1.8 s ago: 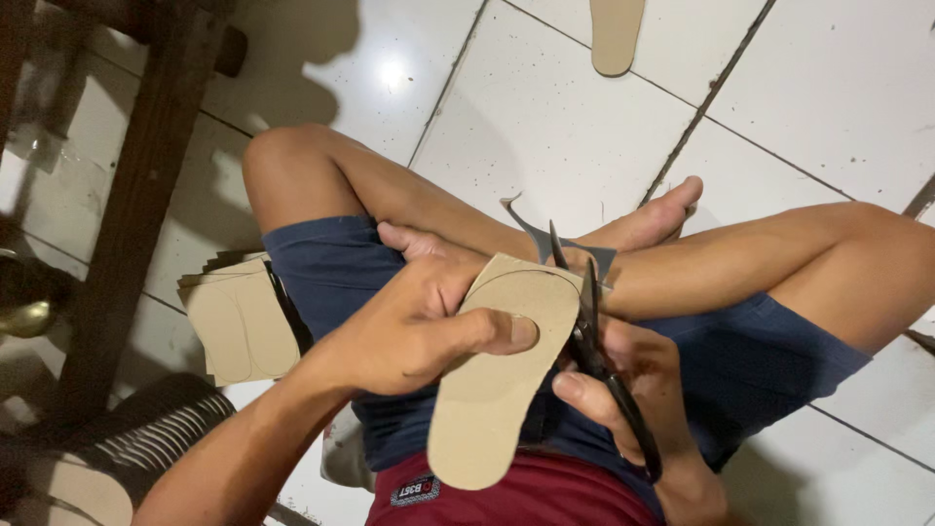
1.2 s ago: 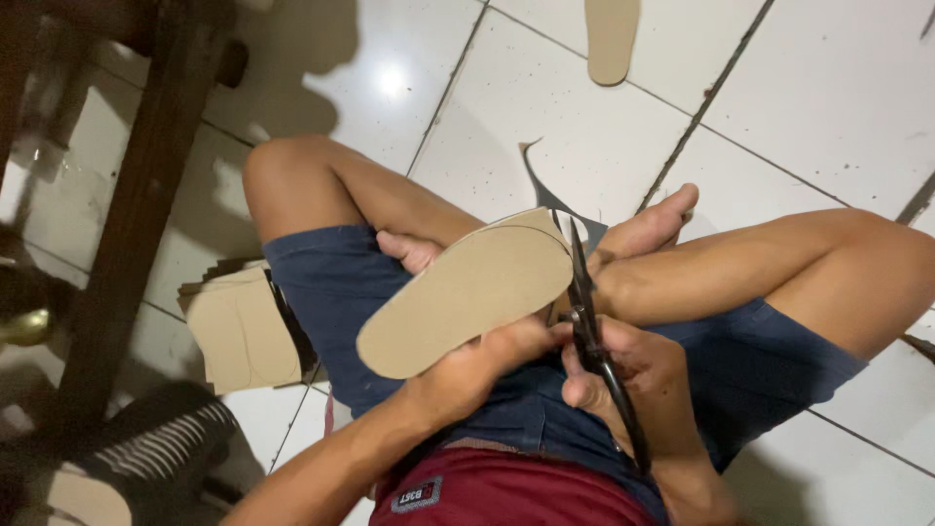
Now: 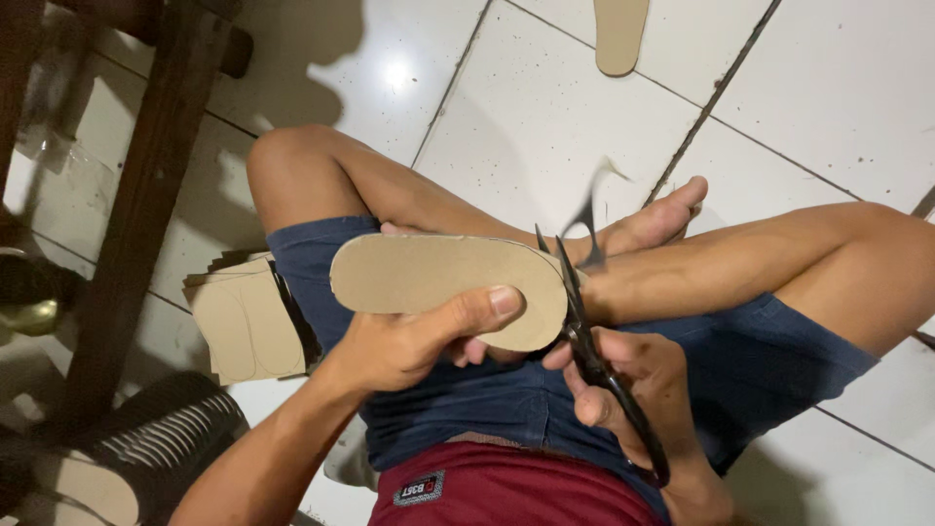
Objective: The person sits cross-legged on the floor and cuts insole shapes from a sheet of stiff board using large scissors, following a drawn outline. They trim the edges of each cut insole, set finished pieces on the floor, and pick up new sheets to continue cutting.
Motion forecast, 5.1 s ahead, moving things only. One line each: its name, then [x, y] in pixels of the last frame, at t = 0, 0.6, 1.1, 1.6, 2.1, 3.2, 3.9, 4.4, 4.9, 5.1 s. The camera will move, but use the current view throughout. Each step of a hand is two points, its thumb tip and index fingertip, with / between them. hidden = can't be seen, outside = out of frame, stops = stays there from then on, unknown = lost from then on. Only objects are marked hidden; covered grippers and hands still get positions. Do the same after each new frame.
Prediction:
large black scissors: [581, 339] [579, 351] [580, 355] [636, 298] [619, 290] [593, 324] [607, 327] [653, 291] [641, 268] [688, 248]
tan insole with grey back: [450, 285] [457, 292] [453, 276] [545, 288] [526, 258] [448, 248] [465, 245] [539, 289] [591, 221] [586, 203]
thin looped board offcut: [587, 219] [594, 214] [552, 226] [565, 172] stops
left hand: [505, 290]/[510, 299] [507, 321]/[511, 319] [493, 310]/[492, 318] [527, 266]/[518, 217] [493, 239]/[512, 217] [490, 300]/[522, 305] [493, 288]/[529, 301] [526, 339]/[563, 338] [567, 245]/[584, 190] [561, 228]/[574, 168]
right hand: [577, 403]/[558, 362] [583, 415]/[553, 338] [578, 419]/[569, 381] [582, 338]/[595, 350] [593, 313]/[572, 315] [583, 382]/[567, 337] [549, 372]/[599, 293] [596, 334]/[594, 298] [635, 262]/[579, 272] [655, 268]/[607, 243]

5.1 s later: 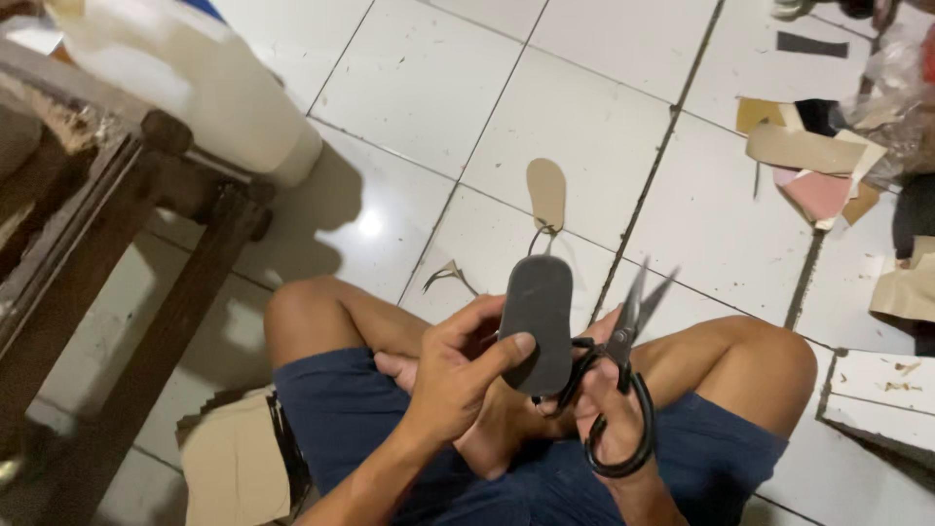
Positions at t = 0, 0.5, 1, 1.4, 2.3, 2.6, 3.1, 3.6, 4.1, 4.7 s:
large black scissors: [617, 354] [585, 366] [611, 373] [585, 383] [595, 377] [593, 365] [573, 363] [693, 261] [579, 281] [515, 302]
tan insole with grey back: [538, 324] [544, 351] [552, 374] [545, 395] [521, 375] [530, 343] [536, 352] [637, 210] [548, 194] [548, 194]
thin looped board offcut: [465, 282] [465, 282] [465, 282] [465, 282] [465, 282] [465, 282] [465, 282] [529, 306] [501, 284] [369, 94]
left hand: [523, 342]/[527, 301] [532, 350]/[541, 324] [523, 361]/[547, 342] [518, 371]/[532, 337] [511, 355]/[521, 339] [517, 355]/[524, 333] [522, 341]/[526, 319] [512, 342]/[516, 303] [508, 315]/[499, 323] [394, 300]/[366, 268]
right hand: [596, 370]/[560, 355] [566, 371]/[534, 371] [578, 395]/[567, 397] [563, 413]/[555, 385] [567, 399]/[555, 388] [553, 384]/[552, 371] [554, 368]/[537, 382] [634, 257]/[637, 253] [553, 280]/[579, 305] [499, 315]/[502, 318]

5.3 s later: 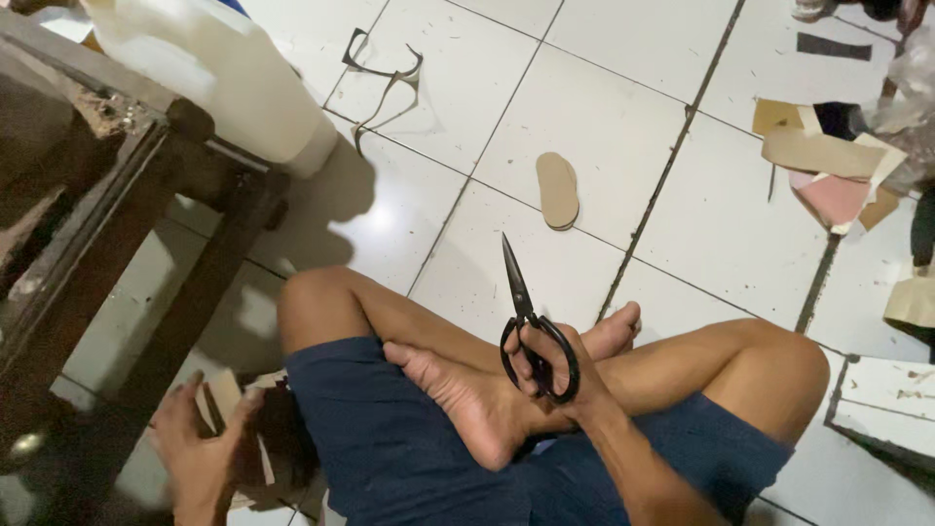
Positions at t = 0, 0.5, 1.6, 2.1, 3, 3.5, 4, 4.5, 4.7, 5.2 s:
large black scissors: [526, 319] [631, 333] [551, 378] [549, 387] [561, 388] [573, 387] [563, 393] [560, 395] stops
tan board sheet with drawn outlines: [224, 402] [546, 338] [506, 252] [499, 273] [530, 330] [540, 328] [541, 350] [556, 353] [566, 352] [568, 362]
tan insole with grey back: hidden hidden hidden hidden hidden hidden hidden [504, 405] [493, 403] [478, 413]
left hand: [248, 395]/[187, 366] [507, 315]/[480, 293] [501, 313]/[516, 324] [483, 307]/[488, 332] [501, 346]/[512, 356] [494, 319]/[502, 328] [497, 331]/[506, 346] [509, 349]/[506, 371] [503, 350]/[510, 362] [501, 369]/[503, 377]
right hand: [526, 327]/[507, 348] [603, 358]/[599, 342] [537, 418]/[534, 378] [530, 418]/[535, 408] [554, 420]/[546, 422] [553, 411]/[548, 392] [549, 415]/[541, 410] [543, 419]/[538, 405] [541, 422]/[540, 423] [545, 430]/[538, 414]

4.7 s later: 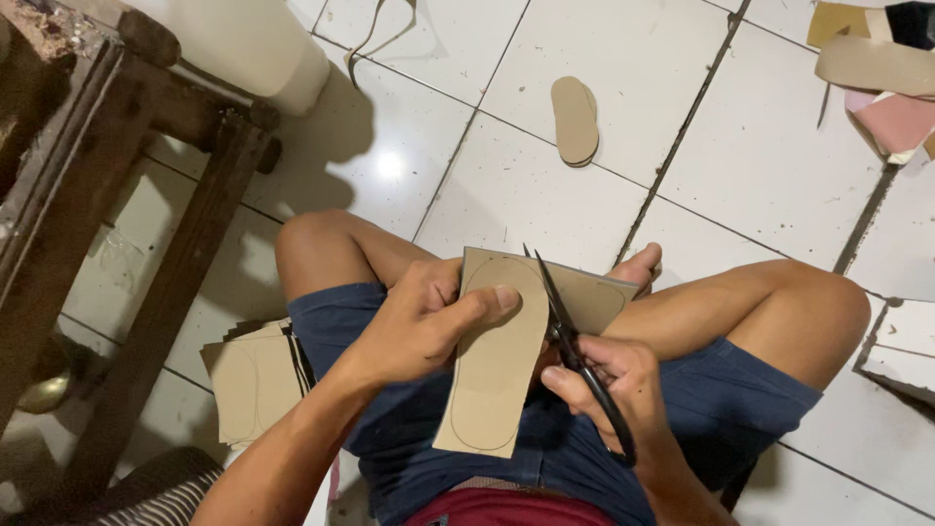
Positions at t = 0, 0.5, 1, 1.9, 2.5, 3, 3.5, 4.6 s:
large black scissors: [567, 343] [564, 346] [566, 329] [570, 340] [568, 343] [565, 347] [563, 355] [576, 384]
tan board sheet with drawn outlines: [577, 297] [579, 307] [579, 295] [506, 247] [499, 250] [515, 229] [527, 267] [547, 261]
tan insole with grey back: [495, 352] [481, 362] [466, 298] [461, 305] [460, 292] [464, 269] [471, 278] [509, 316]
left hand: [506, 295]/[515, 308] [504, 316]/[508, 325] [514, 308]/[543, 315] [501, 304]/[520, 314] [497, 297]/[506, 309] [469, 279]/[484, 286] [478, 278]/[485, 303] [510, 315]/[513, 342]
right hand: [549, 370]/[548, 370] [553, 378]/[546, 362] [544, 357]/[543, 323] [562, 377]/[542, 352] [570, 385]/[547, 349] [559, 386]/[542, 345] [564, 403]/[541, 364] [542, 379]/[539, 345]

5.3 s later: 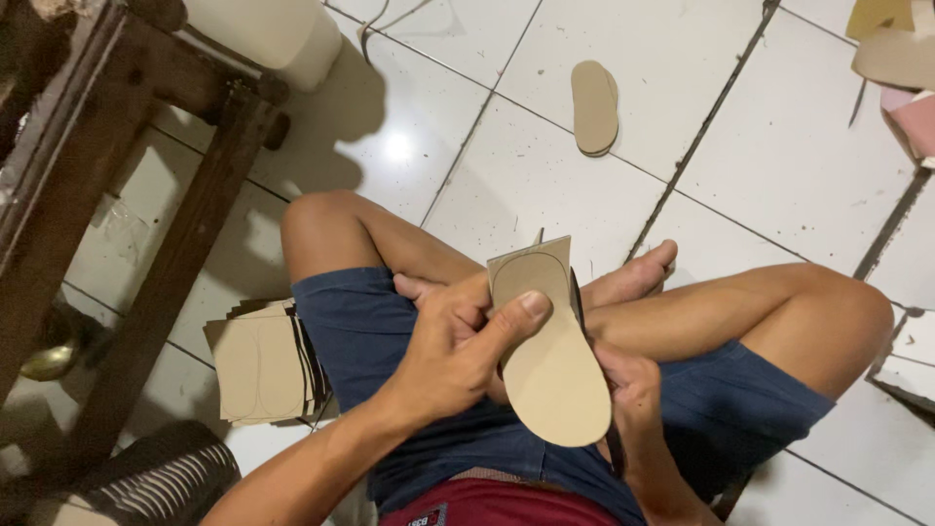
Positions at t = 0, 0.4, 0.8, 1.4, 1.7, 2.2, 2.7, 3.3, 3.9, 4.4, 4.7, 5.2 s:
large black scissors: [587, 333] [590, 327] [590, 364] [572, 357] [576, 349] [574, 346] [574, 347] [568, 353] [564, 366] [575, 361] [626, 329] [627, 314]
tan board sheet with drawn outlines: [542, 238] [582, 252] [548, 266] [575, 271] [553, 258] [519, 237] [521, 239] [538, 240] [536, 242] [513, 266] [496, 223] [496, 223]
tan insole with grey back: [546, 343] [556, 369] [545, 385] [496, 386] [477, 329] [479, 325] [468, 309] [468, 299] [457, 279] [452, 273] [545, 324] [554, 290]
left hand: [535, 302]/[548, 308] [545, 322]/[567, 317] [543, 331]/[564, 334] [520, 339]/[536, 349] [510, 279]/[513, 272] [518, 307]/[534, 314] [511, 298]/[526, 321] [510, 306]/[520, 322] [499, 300]/[495, 322] [496, 300]/[498, 314] [524, 302]/[528, 255] [536, 311]/[549, 303]
right hand: [576, 363]/[561, 348] [585, 351]/[566, 342] [572, 373]/[560, 346] [546, 390]/[542, 358] [554, 385]/[550, 367] [573, 386]/[548, 340] [564, 386]/[545, 352] [569, 396]/[539, 353] [555, 413]/[544, 381] [553, 396]/[559, 390] [572, 367]/[575, 343] [597, 338]/[580, 336]

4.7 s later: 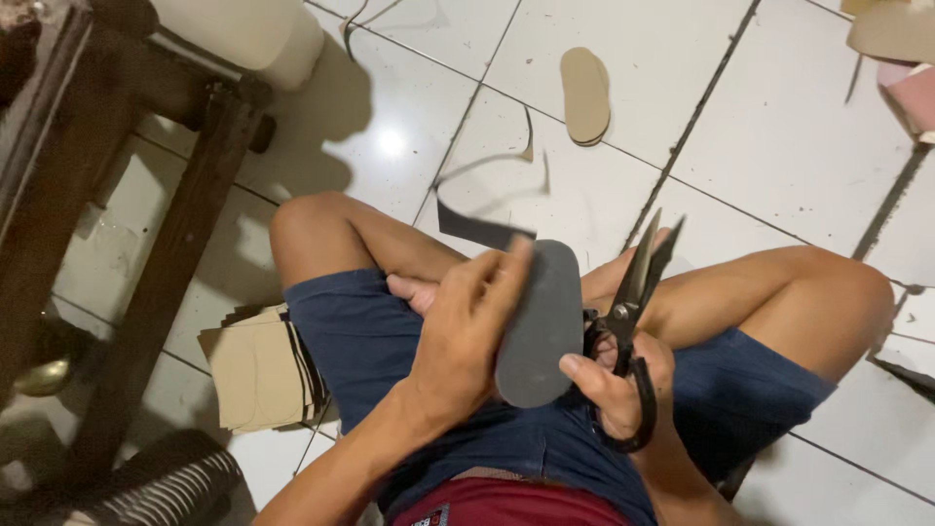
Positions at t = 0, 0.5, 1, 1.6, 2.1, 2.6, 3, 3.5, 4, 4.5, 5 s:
large black scissors: [624, 321] [624, 305] [794, 231] [614, 237] [588, 317] [591, 347] [583, 348] [575, 344] [570, 346] [572, 342] [576, 330]
tan board sheet with drawn outlines: [479, 226] [479, 226] [482, 212] [547, 215] [501, 281] [517, 340] [513, 342] [491, 357] [471, 356] [444, 314] [462, 303]
tan insole with grey back: [541, 321] [549, 286] [743, 152] [584, 100] stops
left hand: [519, 300]/[521, 251] [532, 307]/[545, 298] [529, 249]/[550, 195] [536, 266]/[546, 234] [498, 248]/[513, 244] [527, 295]/[497, 344] [521, 288]/[495, 335] [522, 301]/[520, 333] [524, 315]/[437, 329] [471, 217]/[451, 284] [516, 301]/[535, 316]
right hand: [571, 361]/[573, 337] [595, 331]/[578, 329] [718, 206]/[710, 204] [591, 229]/[623, 231] [570, 348]/[557, 352] [556, 351]/[550, 316] [559, 364]/[550, 346] [550, 369]/[547, 347] [549, 378]/[537, 352] [552, 377]/[545, 355] [564, 373]/[545, 317]

